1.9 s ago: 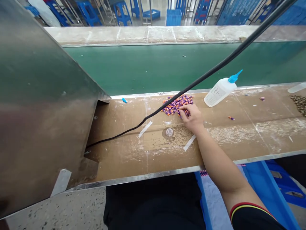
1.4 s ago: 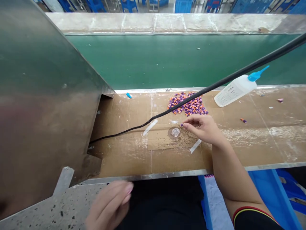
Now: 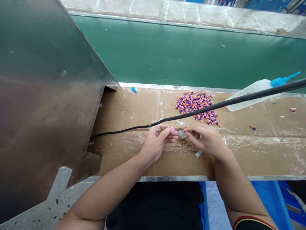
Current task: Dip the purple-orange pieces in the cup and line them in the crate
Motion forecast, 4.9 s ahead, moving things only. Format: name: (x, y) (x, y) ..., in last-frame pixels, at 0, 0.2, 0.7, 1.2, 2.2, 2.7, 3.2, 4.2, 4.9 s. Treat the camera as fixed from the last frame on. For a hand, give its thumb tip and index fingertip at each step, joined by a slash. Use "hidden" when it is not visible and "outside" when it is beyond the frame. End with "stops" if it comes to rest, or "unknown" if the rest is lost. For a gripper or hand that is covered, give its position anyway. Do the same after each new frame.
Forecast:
purple-orange figure piece: (184, 132) (182, 133) (186, 129) (183, 130) (180, 133) (181, 132) (181, 132) (218, 148) (237, 179)
small pink base: (172, 130) (174, 130) (178, 128) (175, 130) (178, 133) (179, 132) (179, 132) (216, 148) hidden
left hand: (176, 128)/(173, 131) (176, 128)/(174, 131) (175, 133)/(182, 131) (177, 131)/(177, 129) (179, 135)/(180, 134) (178, 138)/(183, 132) (178, 138)/(182, 133) (175, 137)/(178, 129) (180, 136)/(178, 131)
right hand: (186, 132)/(184, 136) (185, 132)/(182, 135) (188, 129)/(185, 129) (183, 132)/(182, 130) (180, 136)/(178, 136) (181, 135)/(180, 135) (181, 135)/(180, 136) (220, 150)/(217, 141) (239, 175)/(237, 181)

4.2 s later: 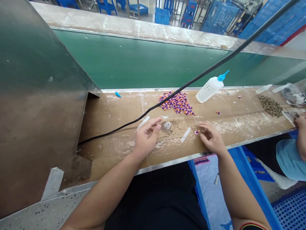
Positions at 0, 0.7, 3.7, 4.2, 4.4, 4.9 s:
purple-orange figure piece: (197, 132) (219, 158) hidden hidden hidden hidden
right hand: (199, 133)/(196, 128) (219, 154)/(219, 159) (172, 123)/(169, 125) (171, 124)/(168, 127) stops

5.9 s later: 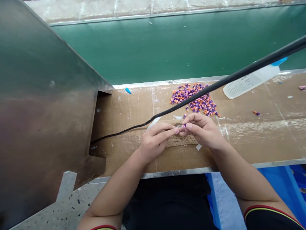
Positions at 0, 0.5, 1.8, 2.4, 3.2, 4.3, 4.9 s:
purple-orange figure piece: (184, 126) (177, 130) (173, 129) (182, 121) (202, 124) (237, 166) (237, 168)
small pink base: (177, 131) (168, 125) (172, 129) (179, 121) (199, 126) hidden hidden
left hand: (170, 133)/(180, 132) (170, 127)/(169, 125) (173, 130)/(174, 128) (172, 130)/(170, 117) (168, 128)/(171, 123) (170, 129)/(172, 126) (170, 128)/(172, 125)
right hand: (184, 124)/(181, 125) (177, 131)/(174, 130) (175, 132)/(172, 131) (182, 122)/(178, 121) (202, 127)/(201, 122) (231, 165)/(235, 166) (231, 166)/(234, 167)

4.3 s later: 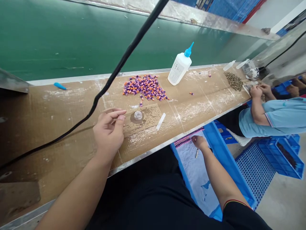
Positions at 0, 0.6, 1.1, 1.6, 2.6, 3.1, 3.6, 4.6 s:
purple-orange figure piece: (193, 138) (192, 139) (192, 139) (193, 139) (146, 158) (145, 160) stops
left hand: (123, 116)/(125, 113) (124, 115)/(126, 113) (123, 116)/(126, 113) (122, 116)/(126, 113) (145, 159)/(145, 160) stops
right hand: (189, 139)/(192, 138) (189, 139)/(191, 139) (188, 138)/(190, 137) (192, 137)/(191, 139) (152, 160)/(140, 156) (152, 159)/(138, 157) (154, 158)/(139, 158) (155, 157)/(140, 161)

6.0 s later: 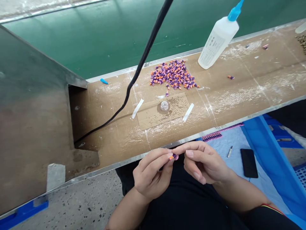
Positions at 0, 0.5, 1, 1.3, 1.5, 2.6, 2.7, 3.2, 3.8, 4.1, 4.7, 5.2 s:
purple-orange figure piece: (174, 157) (174, 159) (176, 164) (176, 166) (177, 169) (171, 160) (172, 159) (172, 158) (177, 149) (177, 151) (192, 140) (231, 135)
small pink base: (177, 157) (178, 158) (179, 160) (180, 162) (180, 165) (174, 157) (175, 156) (176, 155) (180, 154) (181, 156) (197, 143) hidden
left hand: (169, 156)/(171, 158) (169, 157)/(173, 159) (170, 161)/(173, 162) (172, 164)/(173, 164) (171, 167)/(173, 166) (169, 159)/(171, 158) (168, 157)/(171, 157) (170, 156)/(173, 157) (178, 150)/(177, 151) (181, 152)/(180, 153) (180, 141)/(183, 143) (160, 135)/(163, 138)
right hand: (184, 151)/(168, 155) (185, 151)/(170, 157) (184, 152)/(174, 161) (184, 154)/(177, 162) (184, 155)/(179, 163) (186, 166)/(172, 155) (192, 168)/(178, 160) (192, 153)/(184, 154) (178, 155)/(181, 155) (177, 156)/(182, 155) (196, 144)/(196, 140) (232, 128)/(233, 135)

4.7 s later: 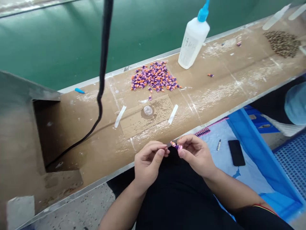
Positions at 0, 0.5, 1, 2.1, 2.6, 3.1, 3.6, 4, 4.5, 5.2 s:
purple-orange figure piece: (175, 146) (217, 130) (211, 129) hidden hidden hidden hidden hidden hidden hidden
black smartphone: (236, 153) (236, 153) (236, 153) hidden (247, 145) (255, 143) (255, 142) (242, 148) (235, 154) (234, 156)
left hand: (163, 149)/(167, 150) (145, 143)/(148, 146) (146, 144)/(149, 146) (150, 164)/(156, 159) (215, 144)/(217, 144) (215, 135)/(220, 136) stops
right hand: (178, 150)/(180, 144) (218, 124)/(219, 129) (209, 126)/(209, 127) unknown

